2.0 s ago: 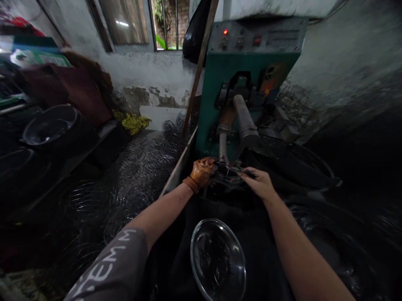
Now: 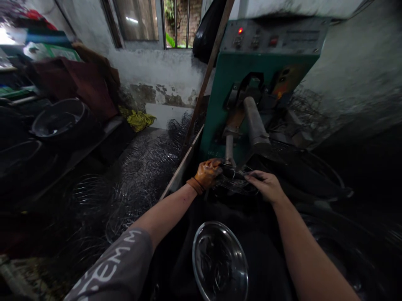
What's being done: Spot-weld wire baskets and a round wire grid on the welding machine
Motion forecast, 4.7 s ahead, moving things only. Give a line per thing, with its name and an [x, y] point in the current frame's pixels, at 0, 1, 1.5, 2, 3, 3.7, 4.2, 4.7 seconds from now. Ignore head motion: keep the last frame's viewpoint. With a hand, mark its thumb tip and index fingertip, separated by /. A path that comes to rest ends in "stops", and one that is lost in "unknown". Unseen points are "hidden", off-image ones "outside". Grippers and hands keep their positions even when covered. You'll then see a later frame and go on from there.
left hand: [221, 179]/[221, 173] [222, 179]/[221, 172] [223, 180]/[222, 172] [224, 183]/[222, 167] [210, 168]/[210, 163] [209, 176]/[209, 165] [221, 179]/[223, 165] unknown
right hand: [244, 176]/[245, 181] [244, 177]/[244, 180] [244, 176]/[245, 180] [258, 185]/[258, 180] [259, 188]/[256, 189] [259, 187]/[256, 189] [261, 186]/[258, 187] [254, 181]/[251, 183]

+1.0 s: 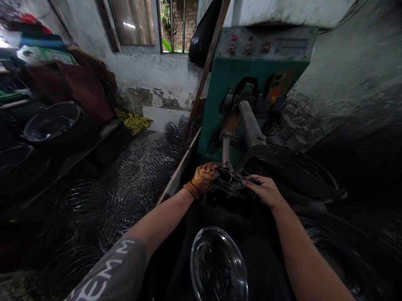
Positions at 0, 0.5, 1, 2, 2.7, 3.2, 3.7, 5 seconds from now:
left hand: [220, 182]/[218, 175] [220, 183]/[219, 175] [222, 187]/[220, 171] [208, 172]/[207, 166] [207, 179]/[206, 169] [218, 182]/[220, 169] unknown
right hand: [242, 180]/[241, 184] [241, 179]/[242, 183] [255, 188]/[255, 183] [256, 191]/[254, 192] [256, 190]/[254, 192] [258, 189]/[255, 191] [251, 185]/[248, 186] [242, 175]/[242, 180]

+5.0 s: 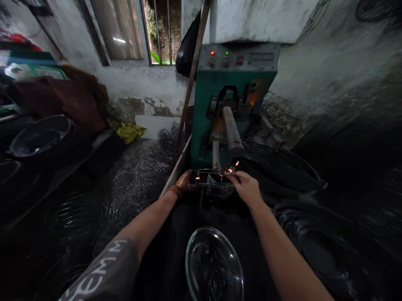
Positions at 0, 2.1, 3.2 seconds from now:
right hand: [229, 175]/[230, 180] [234, 179]/[233, 178] [238, 183]/[238, 184]

